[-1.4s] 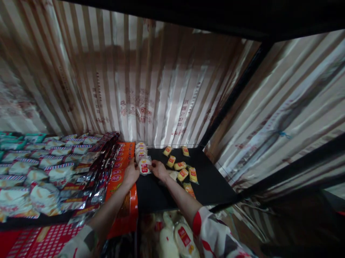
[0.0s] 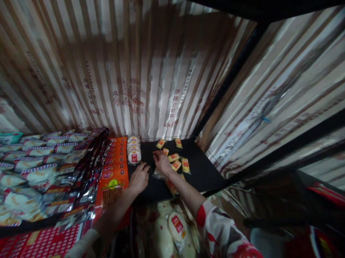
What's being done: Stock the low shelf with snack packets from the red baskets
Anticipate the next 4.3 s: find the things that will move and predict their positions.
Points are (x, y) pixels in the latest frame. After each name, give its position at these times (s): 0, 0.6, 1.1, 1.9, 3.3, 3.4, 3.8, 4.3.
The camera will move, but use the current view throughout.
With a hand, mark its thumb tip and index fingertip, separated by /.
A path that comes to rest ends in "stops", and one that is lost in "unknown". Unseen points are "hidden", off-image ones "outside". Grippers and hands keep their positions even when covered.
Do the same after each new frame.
round white cracker packet with red label: (159, 173) (164, 174) (146, 175) (136, 165) stops
round white cracker packet with red label: (177, 225) (177, 225) (177, 225) (177, 225) (175, 229) (175, 230) (179, 232) (173, 222)
left hand: (146, 174)/(149, 167) (152, 175)/(156, 177) (136, 166)/(138, 167) (133, 171)/(135, 162) (176, 248)/(173, 229) (176, 250)/(174, 229) (179, 249)/(172, 226) (172, 242)/(169, 231)
right hand: (155, 156)/(152, 154) (169, 170)/(161, 164) (152, 171)/(148, 168) (141, 162)/(140, 160) (185, 237)/(183, 219) (184, 239)/(182, 220) (187, 241)/(183, 222) (181, 236)/(180, 228)

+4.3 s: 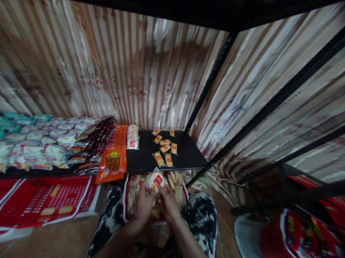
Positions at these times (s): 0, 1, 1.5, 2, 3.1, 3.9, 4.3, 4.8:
round white cracker packet with red label: (157, 181) (140, 159) (134, 149) stops
round white cracker packet with red label: hidden hidden hidden hidden hidden (150, 180) (146, 177) (141, 159)
left hand: (153, 189)/(152, 184) (135, 166)/(135, 156) (133, 159)/(134, 151) (132, 157)/(134, 151) (144, 196)/(149, 193) (143, 185)/(140, 174) (141, 178)/(142, 177) (136, 166)/(135, 158)
right hand: (160, 186)/(161, 185) (144, 156)/(143, 158) (138, 149)/(137, 148) (138, 148)/(138, 145) (152, 184)/(150, 181) (156, 176)/(153, 178) (153, 171)/(150, 174) (144, 158)/(144, 157)

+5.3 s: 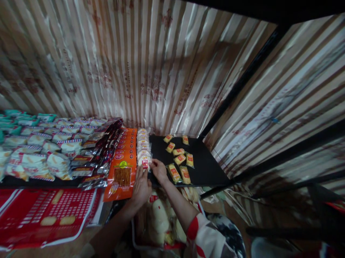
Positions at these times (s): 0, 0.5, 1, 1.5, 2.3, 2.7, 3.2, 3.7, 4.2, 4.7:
round white cracker packet with red label: hidden hidden hidden (162, 216) (160, 210) (159, 205) (158, 221) (155, 192) (147, 171) (146, 170)
left hand: (147, 180)/(146, 168) (147, 183)/(150, 176) (144, 227)/(150, 222) (159, 224)/(159, 209) (151, 214)/(153, 208) (153, 206)/(153, 205) (155, 207)/(160, 208) (144, 189)/(146, 180) (146, 188)/(148, 178) (145, 190)/(148, 182)
right hand: (150, 163)/(149, 162) (158, 172)/(157, 167) (169, 211)/(163, 204) (172, 233)/(165, 223) (171, 216)/(170, 202) (171, 208)/(169, 200) (164, 221)/(159, 205) (159, 194)/(160, 190) (151, 172)/(151, 171) (155, 173)/(156, 169)

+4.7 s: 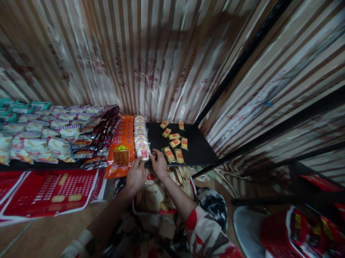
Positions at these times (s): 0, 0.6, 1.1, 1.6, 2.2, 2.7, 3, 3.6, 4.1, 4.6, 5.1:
round white cracker packet with red label: hidden hidden (154, 201) (154, 201) (147, 198) (158, 199) (165, 199) (165, 202) (167, 207) (163, 192) (166, 166)
left hand: (143, 168)/(146, 162) (135, 189)/(137, 181) (139, 202)/(139, 192) (144, 209)/(144, 193) (149, 226)/(153, 202) (153, 220)/(154, 201) (154, 217)/(155, 200) (154, 213)/(153, 200) unknown
right hand: (152, 155)/(153, 151) (154, 179)/(151, 177) (161, 193)/(155, 190) (166, 196)/(160, 193) (154, 191)/(151, 188) (164, 194)/(162, 192) (171, 195)/(169, 192) (172, 199)/(170, 194) (174, 202)/(170, 197) (169, 184)/(166, 176) (171, 167)/(168, 166)

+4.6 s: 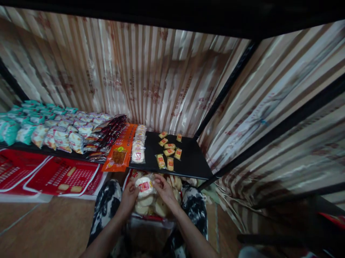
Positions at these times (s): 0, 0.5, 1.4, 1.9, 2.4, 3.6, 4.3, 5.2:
round white cracker packet with red label: (144, 186) (152, 168) (152, 131) stops
round white cracker packet with red label: hidden hidden hidden hidden hidden hidden (141, 172) (157, 154)
left hand: (143, 187)/(139, 185) (149, 170)/(147, 169) (154, 132)/(154, 132) unknown
right hand: (153, 183)/(153, 177) (156, 167)/(156, 167) (156, 131)/(155, 129) (157, 131)/(158, 130) (157, 132)/(156, 130) (142, 178)/(137, 175) (146, 172)/(142, 169) (160, 151)/(160, 154)

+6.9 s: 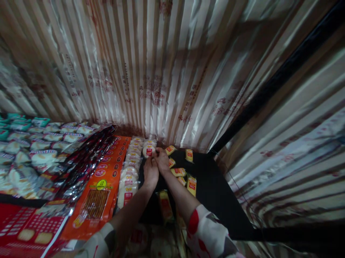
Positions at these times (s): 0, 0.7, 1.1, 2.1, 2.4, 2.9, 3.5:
round white cracker packet with red label: hidden hidden outside outside outside outside (155, 238)
left hand: (152, 160)/(154, 156) (145, 257)/(152, 249) outside outside outside outside (137, 209)/(142, 214)
right hand: (156, 152)/(156, 149) (155, 237)/(147, 230) outside outside/(151, 254) outside/(150, 256) outside (161, 229)/(158, 218)

